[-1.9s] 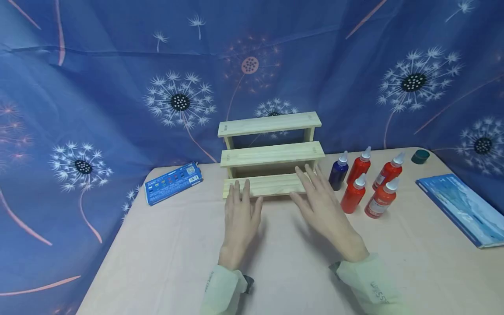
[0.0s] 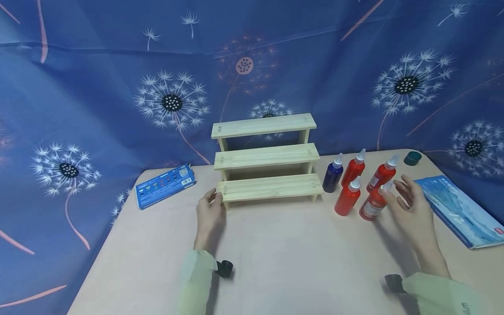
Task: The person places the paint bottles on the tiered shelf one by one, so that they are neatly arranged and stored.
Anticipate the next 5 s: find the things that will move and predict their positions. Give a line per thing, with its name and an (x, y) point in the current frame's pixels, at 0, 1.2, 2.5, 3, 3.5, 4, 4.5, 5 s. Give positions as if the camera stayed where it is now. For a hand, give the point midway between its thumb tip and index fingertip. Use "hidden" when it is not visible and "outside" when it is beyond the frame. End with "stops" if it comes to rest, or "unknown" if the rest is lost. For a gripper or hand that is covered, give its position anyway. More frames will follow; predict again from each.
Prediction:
red paint bottle: (375, 202) (376, 203) (355, 194) (329, 191) (313, 178) (304, 164) (297, 149) (292, 141)
right hand: (403, 181) (380, 196) (360, 188) (334, 185) (316, 176) (307, 161) (299, 145) (294, 136)

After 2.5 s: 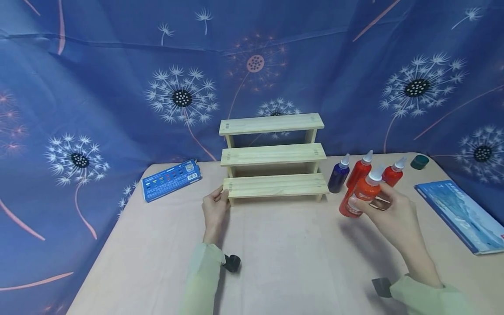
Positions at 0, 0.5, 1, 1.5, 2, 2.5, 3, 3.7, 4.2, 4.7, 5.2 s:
red paint bottle: (364, 193) (337, 190) (321, 177) (312, 163) (304, 148) (299, 140) (297, 138) stops
red paint bottle: (346, 207) (346, 207) (346, 207) (346, 207) (346, 207) (346, 207) (346, 207) (346, 207) (346, 207) (346, 207) (355, 199)
right hand: (367, 189) (341, 185) (323, 175) (315, 160) (306, 144) (302, 136) (299, 136) (325, 128) (365, 142) (380, 173) (365, 194)

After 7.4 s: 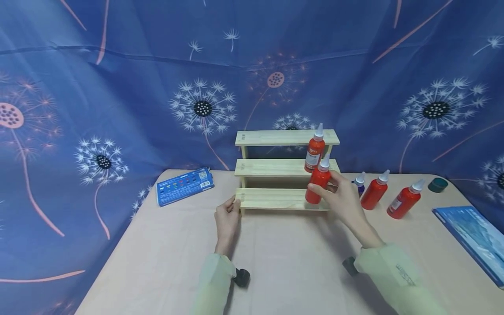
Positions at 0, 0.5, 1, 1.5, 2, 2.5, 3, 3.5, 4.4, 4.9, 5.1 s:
red paint bottle: (318, 184) (302, 169) (294, 158) (288, 153) stops
right hand: (320, 178) (303, 166) (296, 154) (290, 148) (289, 148) (288, 149) (292, 137) (315, 138) (428, 157) (440, 179) (435, 186)

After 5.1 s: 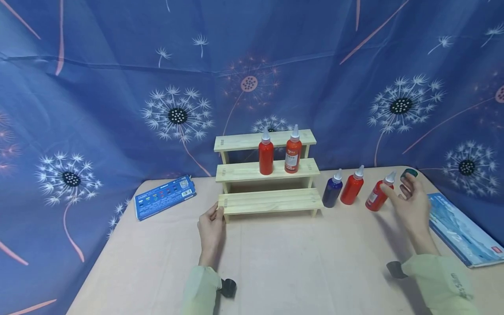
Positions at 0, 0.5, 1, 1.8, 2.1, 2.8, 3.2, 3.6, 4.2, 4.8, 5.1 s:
red paint bottle: (379, 194) (380, 193) (380, 194) (375, 192) (353, 191) (303, 188) (279, 182) (261, 173) (247, 163) (240, 157) (239, 156)
right hand: (405, 178) (393, 186) (388, 187) (381, 184) (358, 184) (305, 182) (279, 177) (259, 169) (246, 159) (239, 153) (237, 153)

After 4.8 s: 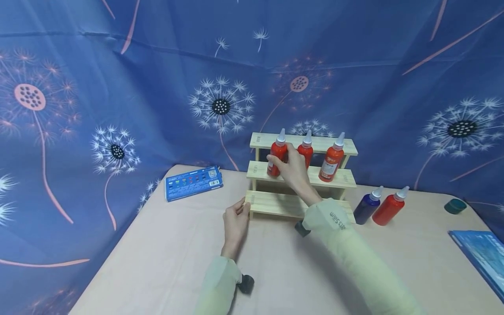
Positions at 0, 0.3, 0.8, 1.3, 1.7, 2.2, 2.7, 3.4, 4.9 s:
red paint bottle: (390, 207) (390, 207) (390, 207) (390, 207) (390, 207) (390, 207) (390, 207) (392, 207) (402, 209)
right hand: (277, 152) (275, 152) (274, 152) (279, 141) (295, 139) (358, 149) (430, 171) (409, 199) (414, 200)

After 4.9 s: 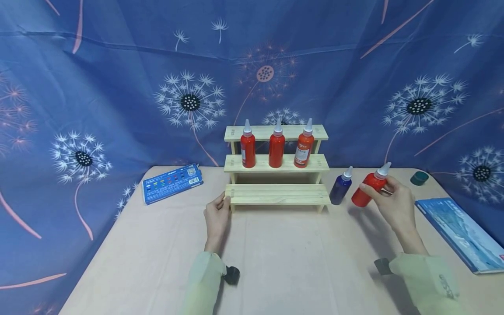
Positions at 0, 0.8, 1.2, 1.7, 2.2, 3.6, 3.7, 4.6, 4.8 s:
red paint bottle: (369, 187) (332, 185) (318, 183) (312, 183) stops
right hand: (378, 178) (336, 178) (321, 176) (313, 176) (315, 176) (359, 175) (354, 178) (348, 183) (351, 183)

